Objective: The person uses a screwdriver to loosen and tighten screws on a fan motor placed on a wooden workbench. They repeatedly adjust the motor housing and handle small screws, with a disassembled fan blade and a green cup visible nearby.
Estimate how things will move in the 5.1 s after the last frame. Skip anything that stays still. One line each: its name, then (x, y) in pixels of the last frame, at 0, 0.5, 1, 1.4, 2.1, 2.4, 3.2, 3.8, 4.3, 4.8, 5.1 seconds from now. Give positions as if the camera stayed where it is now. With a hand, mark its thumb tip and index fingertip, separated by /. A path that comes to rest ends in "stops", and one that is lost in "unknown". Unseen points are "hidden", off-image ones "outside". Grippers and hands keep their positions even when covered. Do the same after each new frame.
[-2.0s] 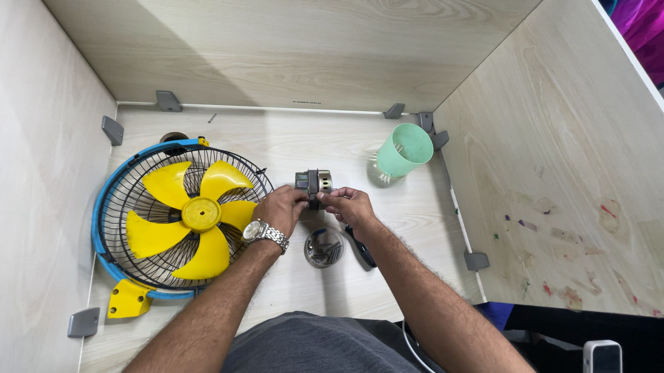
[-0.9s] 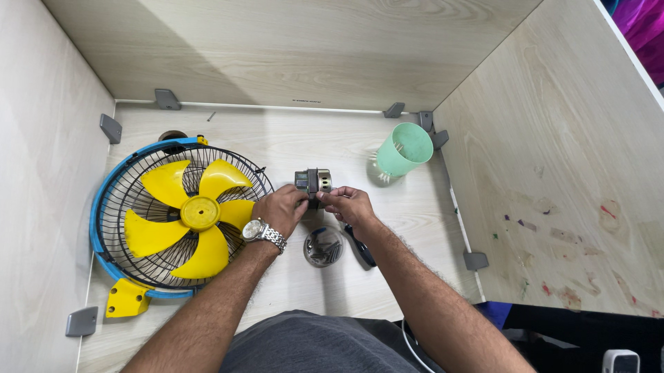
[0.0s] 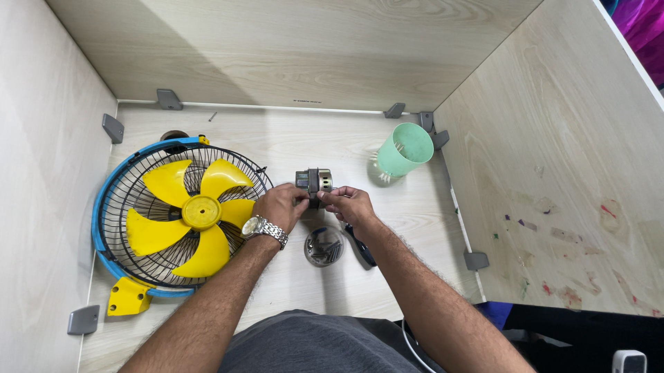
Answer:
black-handled screwdriver: (359, 245) (359, 245) (359, 245) (359, 245) (359, 245) (359, 245) (359, 245) (355, 233) (356, 223) (389, 201) (395, 193)
right hand: (321, 196)/(331, 199) (321, 196)/(331, 199) (321, 195)/(331, 199) (320, 195)/(331, 199) (344, 184)/(348, 191) (365, 198)/(382, 187) (351, 206)/(360, 194) (342, 238)/(354, 224) (352, 225)/(357, 219) (392, 209)/(386, 193) (420, 193)/(412, 189)

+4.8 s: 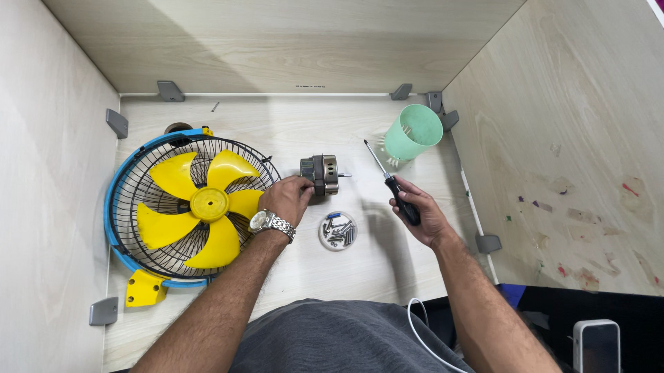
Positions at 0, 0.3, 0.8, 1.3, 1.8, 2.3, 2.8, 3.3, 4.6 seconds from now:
right hand: (401, 194)/(394, 179) (428, 177)/(420, 174) (405, 174)/(400, 181) (405, 176)/(403, 184) (405, 176)/(400, 185) (405, 176)/(402, 184) (404, 175)/(402, 184) (423, 168)/(411, 172) (427, 168)/(418, 168)

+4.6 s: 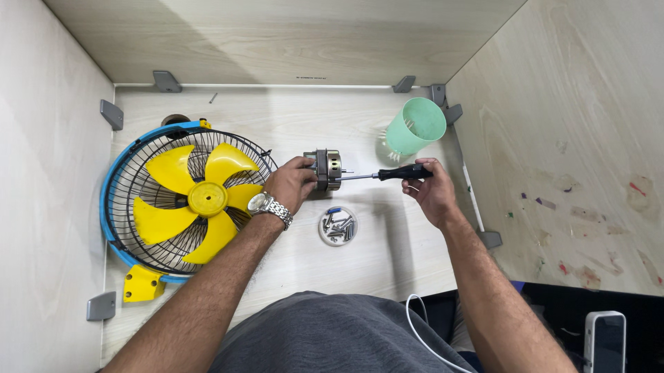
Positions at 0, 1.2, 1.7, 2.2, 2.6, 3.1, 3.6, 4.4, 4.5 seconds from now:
right hand: (427, 163)/(418, 162) (424, 165)/(410, 170) (423, 169)/(404, 183) (426, 166)/(410, 175) (421, 166)/(410, 169) (416, 165)/(409, 175) (423, 166)/(412, 171) (423, 162)/(417, 174) (420, 162)/(417, 174)

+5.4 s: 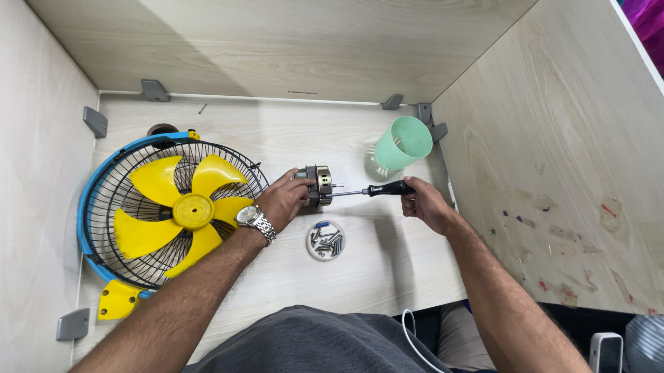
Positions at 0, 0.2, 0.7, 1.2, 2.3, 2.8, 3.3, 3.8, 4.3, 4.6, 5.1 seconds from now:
right hand: (407, 176)/(407, 191) (408, 178)/(406, 196) (409, 176)/(405, 188) (407, 167)/(403, 182) (410, 171)/(398, 181) (405, 170)/(398, 178) (406, 162)/(399, 178) (401, 166)/(410, 186) (401, 173)/(405, 189) (404, 175)/(398, 188) (400, 173)/(407, 192)

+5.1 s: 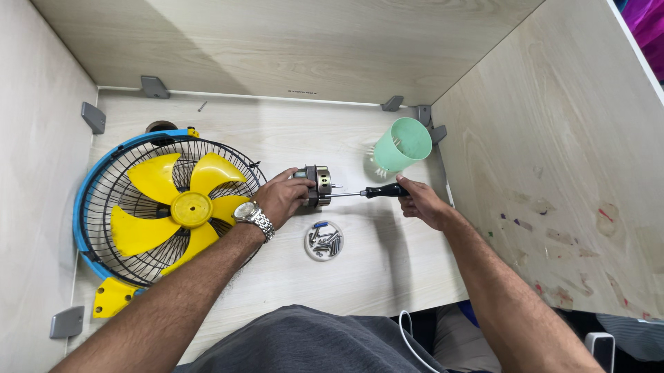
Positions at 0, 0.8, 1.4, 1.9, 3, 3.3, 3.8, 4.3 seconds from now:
metal fan motor: (315, 185) (315, 187) (315, 186) (315, 184) (315, 186) (309, 177) stops
black-handled screwdriver: (370, 192) (371, 193) (372, 195) (369, 197) (379, 197) (377, 200) (373, 204) (362, 208)
left hand: (299, 204)/(302, 201) (299, 204)/(301, 200) (300, 203)/(302, 199) (299, 203)/(301, 199) (315, 216)/(310, 163) (312, 199)/(303, 156) (310, 184)/(302, 161) (314, 173)/(304, 163)
right hand: (399, 175)/(405, 194) (401, 180)/(398, 190) (398, 181)/(408, 199) (398, 189)/(393, 204) (386, 221)/(381, 214) (386, 224)/(380, 219) (385, 227)/(378, 224) (372, 230)/(372, 224)

